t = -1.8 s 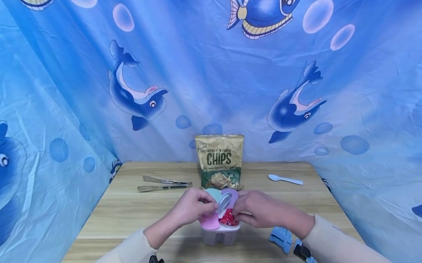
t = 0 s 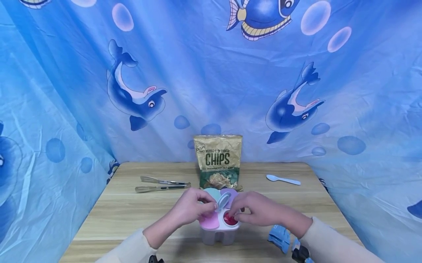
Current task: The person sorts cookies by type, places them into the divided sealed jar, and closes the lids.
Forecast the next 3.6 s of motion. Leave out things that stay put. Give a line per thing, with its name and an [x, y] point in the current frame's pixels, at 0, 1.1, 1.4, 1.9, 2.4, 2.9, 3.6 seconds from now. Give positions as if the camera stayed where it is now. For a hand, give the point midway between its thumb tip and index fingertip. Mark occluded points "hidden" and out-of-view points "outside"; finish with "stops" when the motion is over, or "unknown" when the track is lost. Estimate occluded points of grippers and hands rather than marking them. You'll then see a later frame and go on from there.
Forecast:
left hand: [213, 209] [214, 209] [206, 203] [197, 201] [198, 206] unknown
right hand: [228, 219] [225, 197] [228, 200] [234, 213] [236, 220] [233, 218] [232, 207]

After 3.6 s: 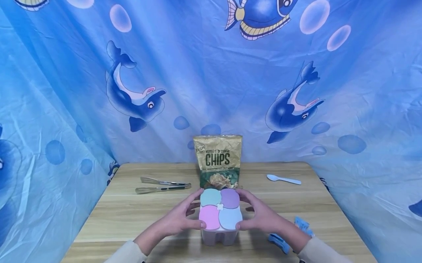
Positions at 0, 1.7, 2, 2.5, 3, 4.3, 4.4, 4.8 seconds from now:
divided plastic jar with four pastel flip lids: [220, 218] [218, 214] [217, 210] stops
left hand: [200, 207] [189, 222] [184, 208] [187, 194] [190, 192] [195, 203] stops
right hand: [232, 207] [238, 195] [241, 200] [240, 210] [237, 216] [226, 216] stops

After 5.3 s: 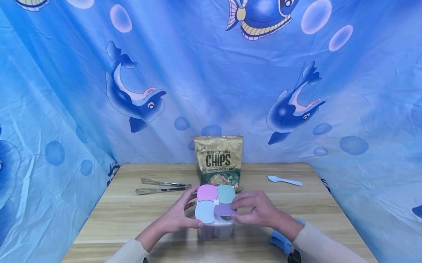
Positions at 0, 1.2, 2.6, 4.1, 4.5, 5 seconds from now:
blue cookie packet: [280, 236] [280, 236] [280, 236] [281, 232] [279, 229] [272, 212]
left hand: [197, 206] [196, 200] [211, 207] stops
right hand: [229, 216] [223, 194] [239, 195] [276, 231] [274, 227] [269, 206]

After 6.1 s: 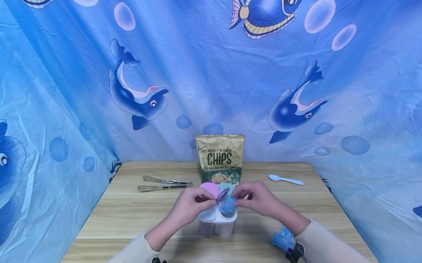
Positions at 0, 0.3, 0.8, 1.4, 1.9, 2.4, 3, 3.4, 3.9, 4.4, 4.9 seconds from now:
blue cookie packet: [303, 227] [303, 227] [303, 227] [303, 227] [303, 227] [303, 227] [303, 227] [303, 227] [299, 221] [271, 198] [239, 199]
right hand: [229, 203] [226, 209] [223, 215] [228, 214] [259, 203] [291, 212] [301, 226] [302, 228] [299, 217] [273, 196] [240, 196]

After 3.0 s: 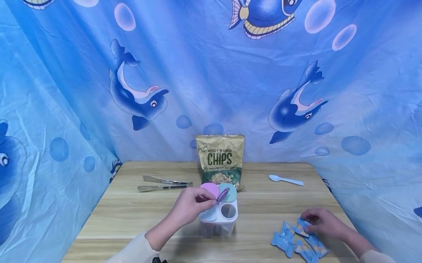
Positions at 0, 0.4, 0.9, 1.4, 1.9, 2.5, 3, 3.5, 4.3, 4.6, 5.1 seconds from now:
blue cookie packet: [303, 227] [303, 227] [299, 221] [271, 198] [238, 199] [229, 208] [228, 211] hidden hidden hidden hidden
right hand: [301, 227] [302, 228] [300, 217] [273, 197] [240, 197] [230, 204] [224, 213] [224, 213] [258, 207] [274, 213] [282, 224]

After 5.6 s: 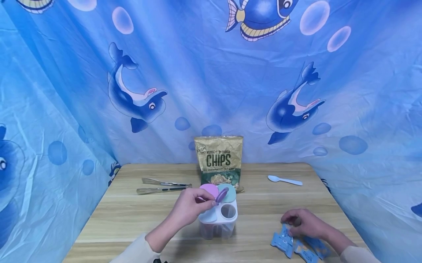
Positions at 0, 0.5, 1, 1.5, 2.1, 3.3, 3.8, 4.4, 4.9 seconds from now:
blue cookie packet: [288, 232] [287, 232] [285, 224] [265, 200] [232, 201] [227, 211] hidden hidden hidden
right hand: [282, 230] [283, 229] [284, 220] [265, 197] [234, 198] [220, 211] [222, 214] [244, 206] [270, 223]

